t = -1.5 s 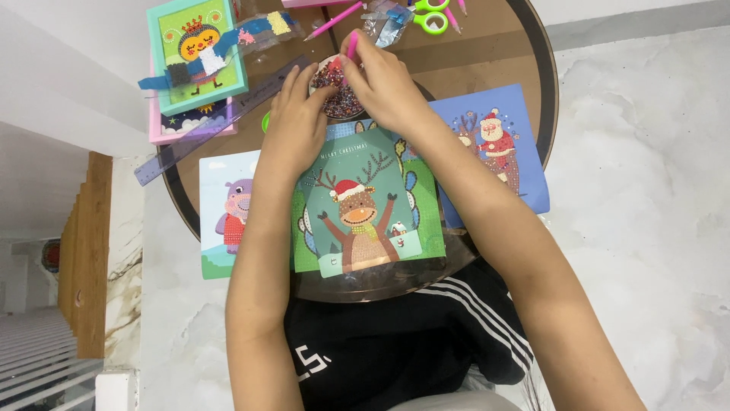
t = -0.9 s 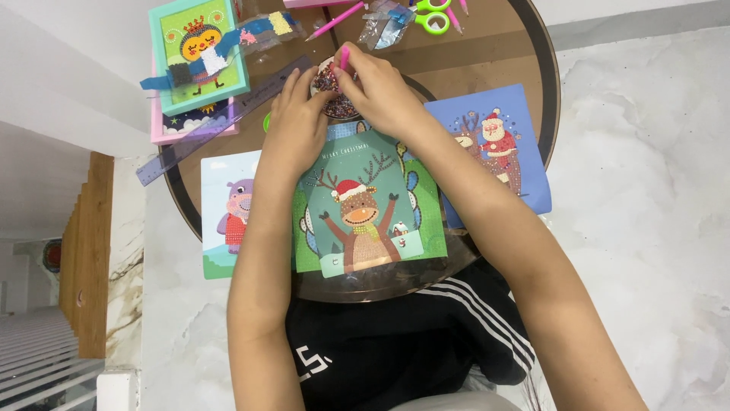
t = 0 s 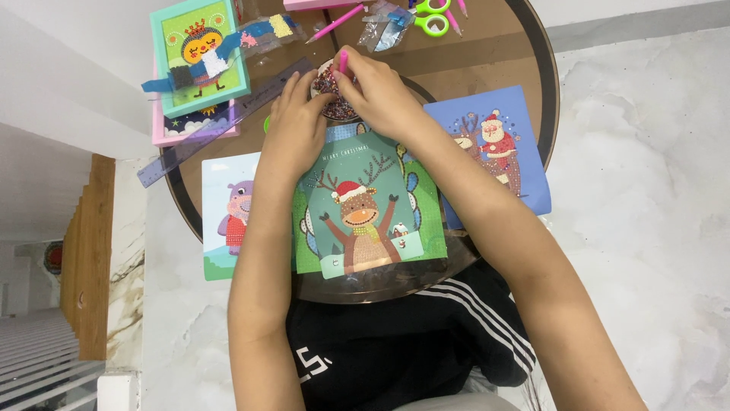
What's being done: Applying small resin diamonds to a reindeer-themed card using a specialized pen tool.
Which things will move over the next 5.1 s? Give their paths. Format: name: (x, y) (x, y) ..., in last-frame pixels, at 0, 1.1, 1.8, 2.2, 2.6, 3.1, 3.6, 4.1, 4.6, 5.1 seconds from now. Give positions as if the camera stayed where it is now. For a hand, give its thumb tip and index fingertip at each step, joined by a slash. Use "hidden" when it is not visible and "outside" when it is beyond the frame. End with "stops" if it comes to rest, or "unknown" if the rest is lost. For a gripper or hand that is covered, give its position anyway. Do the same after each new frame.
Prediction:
pink diamond painting pen: (342, 64) (355, 49) (354, 48) (353, 50) (355, 50) (353, 51) (354, 50) (352, 53) (347, 58) (345, 60)
left hand: (318, 113)/(334, 96) (329, 104)/(330, 90) (329, 94)/(333, 85) (328, 93)/(332, 81) (326, 96)/(330, 83) (330, 95)/(335, 83) (332, 96)/(336, 82) (330, 91)/(339, 83) (327, 88)/(331, 86) (329, 90)/(333, 87)
right hand: (336, 73)/(344, 80) (346, 52)/(349, 58) (346, 49)/(347, 55) (346, 50)/(345, 56) (348, 50)/(348, 57) (347, 51)/(345, 58) (346, 50)/(346, 58) (345, 55)/(344, 62) (342, 62)/(339, 66) (338, 62)/(337, 67)

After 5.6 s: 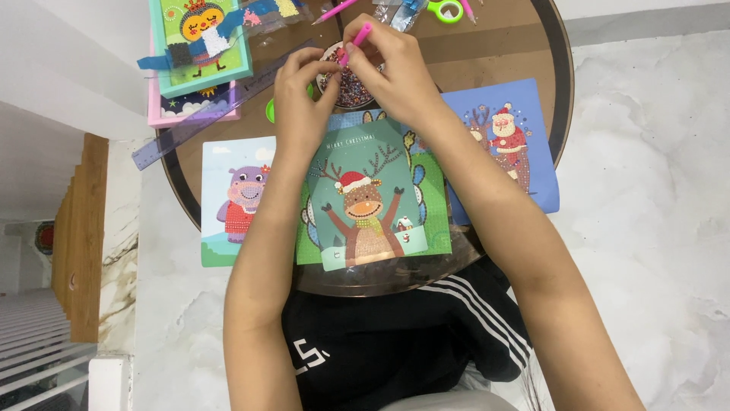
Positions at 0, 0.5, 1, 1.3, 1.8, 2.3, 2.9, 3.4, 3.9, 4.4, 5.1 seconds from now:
pink diamond painting pen: (356, 43) (357, 41) (358, 41) (358, 41) (366, 33) (363, 20) (455, 144) (426, 183) (424, 194) (426, 196) (431, 205)
left hand: (334, 76)/(342, 70) (338, 79)/(342, 66) (333, 76)/(342, 67) (335, 74)/(345, 68) (333, 76)/(341, 70) (338, 81)/(344, 69) (339, 80)/(345, 70) (347, 87)/(348, 61) (351, 88)/(352, 65) stops
right hand: (348, 44)/(348, 52) (351, 43)/(350, 50) (352, 43)/(350, 50) (353, 43)/(350, 48) (357, 35)/(354, 41) (378, 10)/(366, 14) (434, 147)/(428, 134) (423, 186)/(414, 183) (420, 195)/(412, 189) (423, 198)/(416, 192) (423, 201)/(425, 201)

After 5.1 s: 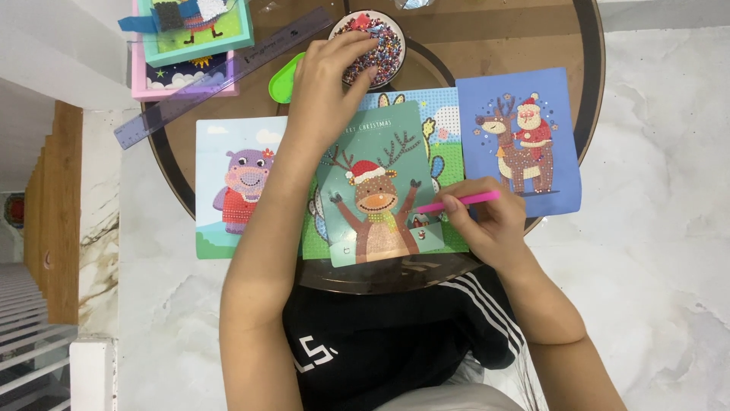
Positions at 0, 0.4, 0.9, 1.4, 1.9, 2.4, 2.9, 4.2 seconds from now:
pink diamond painting pen: (456, 202) (455, 203) (453, 208) (450, 213) (446, 223) (448, 225) (446, 225) (447, 238)
right hand: (448, 198)/(449, 197) (446, 200)/(450, 203) (446, 205)/(445, 206) (444, 210)/(445, 214) (438, 220)/(439, 223) (444, 220)/(445, 226) (441, 220)/(443, 225) (437, 233)/(439, 238)

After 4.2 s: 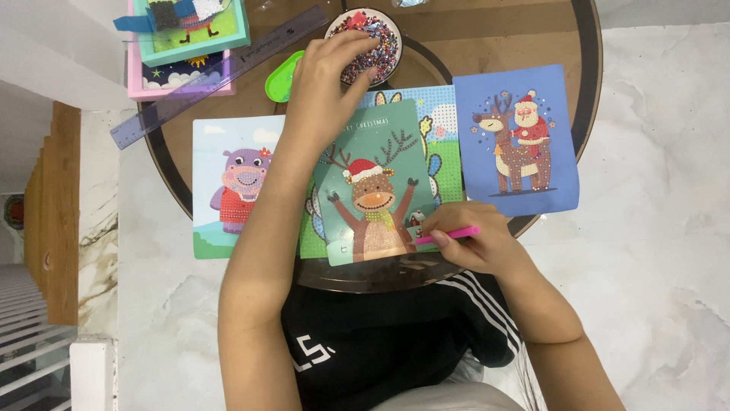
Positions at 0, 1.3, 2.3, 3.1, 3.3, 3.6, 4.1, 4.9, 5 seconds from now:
pink diamond painting pen: (444, 236) (442, 239) hidden outside outside outside (392, 7) (385, 18) (385, 18)
left hand: (373, 70)/(377, 42) (373, 68)/(377, 41) (336, 28)/(333, 63) (333, 64)/(362, 53) (331, 72)/(366, 61) (326, 77)/(363, 58) (331, 63)/(356, 47) stops
right hand: (434, 232)/(435, 237) (432, 236)/(435, 239) outside (389, 2)/outside (389, 19)/(393, 17) (390, 22)/(393, 18) (381, 30)/(384, 26) (378, 40)/(379, 37) (379, 39)/(379, 36)

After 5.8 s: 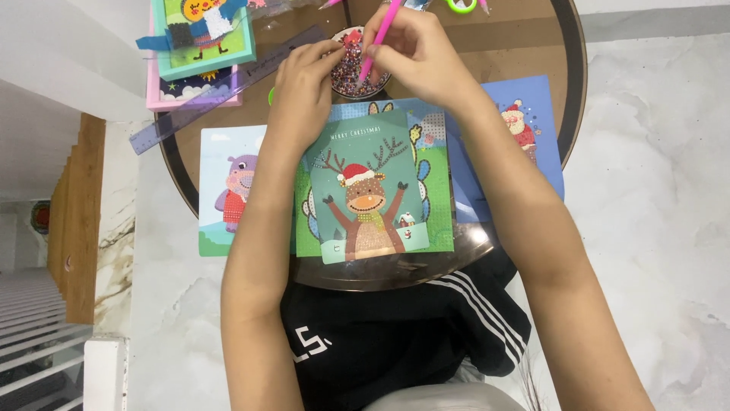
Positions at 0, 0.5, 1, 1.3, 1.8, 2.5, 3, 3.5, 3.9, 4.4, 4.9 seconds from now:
pink diamond painting pen: (379, 40) (372, 141) (372, 179) (369, 142) (375, 61) (393, 14) (383, 15) (385, 20) (380, 24) (378, 29) (375, 31)
left hand: (322, 73)/(344, 51) (324, 73)/(345, 50) (324, 75)/(346, 50) (318, 63)/(337, 46) (281, 53)/(301, 34) (194, 24)/(223, 30) (86, 306)/(137, 275) outside outside outside outside
right hand: (369, 50)/(365, 52) (378, 158)/(365, 166) (387, 188)/(376, 202) (378, 162)/(365, 169) (366, 83)/(362, 77) outside/(395, 11) outside outside/(397, 1) outside/(398, 1) (391, 3)/(395, 2) (386, 9)/(391, 10)

